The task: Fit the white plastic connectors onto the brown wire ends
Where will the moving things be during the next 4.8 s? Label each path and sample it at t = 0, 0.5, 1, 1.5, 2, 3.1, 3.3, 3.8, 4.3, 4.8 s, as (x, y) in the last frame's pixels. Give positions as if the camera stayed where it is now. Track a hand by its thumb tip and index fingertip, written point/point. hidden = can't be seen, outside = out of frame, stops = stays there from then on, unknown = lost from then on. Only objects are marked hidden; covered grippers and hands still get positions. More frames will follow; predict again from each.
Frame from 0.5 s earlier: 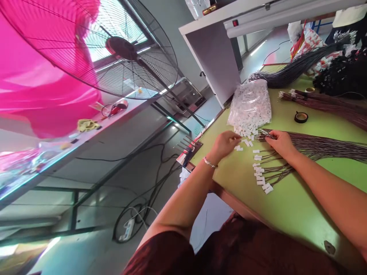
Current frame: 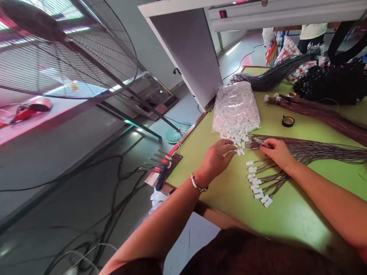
white plastic connector: hidden (250, 142) (251, 144) (250, 145) (251, 148) (254, 149) (256, 161) (247, 159) stops
left hand: (234, 151)/(237, 151) (252, 145)/(250, 144) (252, 146)/(253, 145) (252, 147)/(252, 142) (252, 149)/(251, 149) (254, 151)/(255, 153) (258, 161)/(258, 162) (243, 145)/(248, 144) (247, 140)/(249, 144) (248, 139)/(248, 145)

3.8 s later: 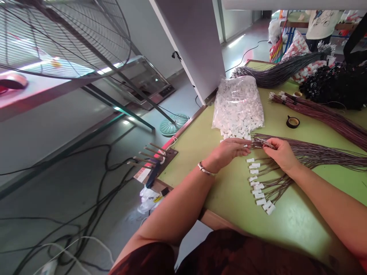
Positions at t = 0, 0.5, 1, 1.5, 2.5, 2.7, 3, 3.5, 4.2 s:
white plastic connector: (247, 147) (249, 146) (251, 146) (255, 148) (257, 149) (259, 151) (258, 151) (255, 149) (257, 152)
left hand: (248, 145)/(252, 144) (251, 140)/(253, 144) (253, 139)/(252, 145) (257, 147)/(257, 147) (259, 151)/(258, 156) (261, 150)/(257, 156) (262, 150)/(256, 156) (258, 147)/(254, 152) (260, 155)/(260, 154)
right hand: (263, 147)/(264, 150) (264, 150)/(266, 152) (265, 152)/(265, 153) (267, 151)/(266, 151) (263, 156)/(265, 156) stops

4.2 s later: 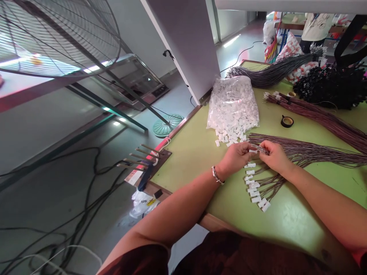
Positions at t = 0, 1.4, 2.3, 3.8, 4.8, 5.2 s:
white plastic connector: (253, 151) (254, 148) (258, 172) hidden hidden hidden
left hand: (255, 154)/(255, 153) (258, 150)/(254, 152) (261, 168)/(261, 170) (248, 147)/(249, 150) (254, 152)/(251, 153) (255, 152)/(251, 154)

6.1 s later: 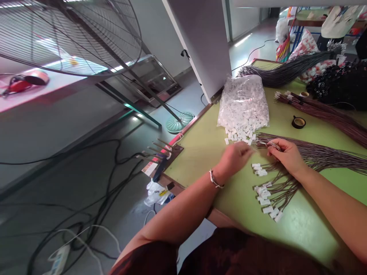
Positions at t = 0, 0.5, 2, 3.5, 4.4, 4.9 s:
left hand: (253, 154)/(254, 157) (247, 146)/(249, 149) (260, 151)/(255, 149) (267, 154)/(261, 153) (265, 154)/(259, 151) (263, 152)/(259, 150)
right hand: (267, 149)/(267, 147) (268, 151)/(269, 153) (270, 155)/(273, 158) (267, 155)/(268, 155) (268, 154)/(267, 155) (267, 154)/(271, 160)

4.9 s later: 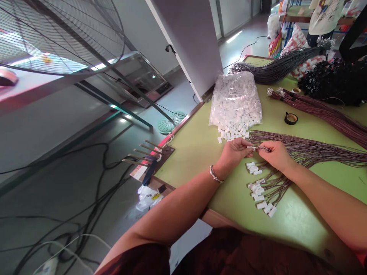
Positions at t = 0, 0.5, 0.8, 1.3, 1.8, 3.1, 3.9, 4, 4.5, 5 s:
white plastic connector: (252, 148) (257, 149) (257, 158) (258, 175) (249, 164) hidden hidden hidden hidden hidden
white plastic connector: hidden hidden hidden hidden hidden (250, 146) (252, 147) (253, 149) (255, 150) (256, 153)
left hand: (256, 150)/(252, 148) (256, 152)/(257, 153) (255, 154)/(257, 155) (254, 174)/(255, 173) (237, 145)/(242, 145) (254, 147)/(251, 147) (254, 145)/(248, 153) (255, 146)/(249, 154) (258, 149)/(249, 159) (255, 151)/(250, 160)
right hand: (260, 151)/(264, 157) (261, 150)/(264, 155) (261, 152)/(263, 156) (259, 146)/(260, 148) (259, 148)/(261, 152) (265, 150)/(265, 151) (264, 151)/(263, 152) (264, 153)/(263, 153) stops

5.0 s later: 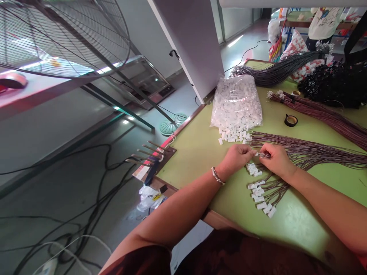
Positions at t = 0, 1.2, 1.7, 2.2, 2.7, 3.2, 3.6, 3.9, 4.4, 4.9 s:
white plastic connector: (256, 154) (257, 150) (257, 149) (254, 150) (255, 149) (255, 150) (256, 150) (265, 181) (250, 164) (250, 164)
left hand: (255, 152)/(250, 161) (258, 151)/(254, 151) (259, 150)/(255, 148) (258, 153)/(255, 151) (255, 152)/(256, 151) (260, 151)/(256, 151) (258, 151)/(254, 151) (263, 179)/(263, 180) (241, 144)/(244, 143) (251, 145)/(253, 146)
right hand: (261, 157)/(262, 157) (263, 154)/(264, 157) (264, 152)/(266, 155) (263, 155)/(264, 157) (262, 153)/(264, 155) (261, 155)/(263, 156) (262, 152)/(265, 156) (261, 147)/(261, 144) (261, 150)/(262, 152) (263, 148)/(265, 152)

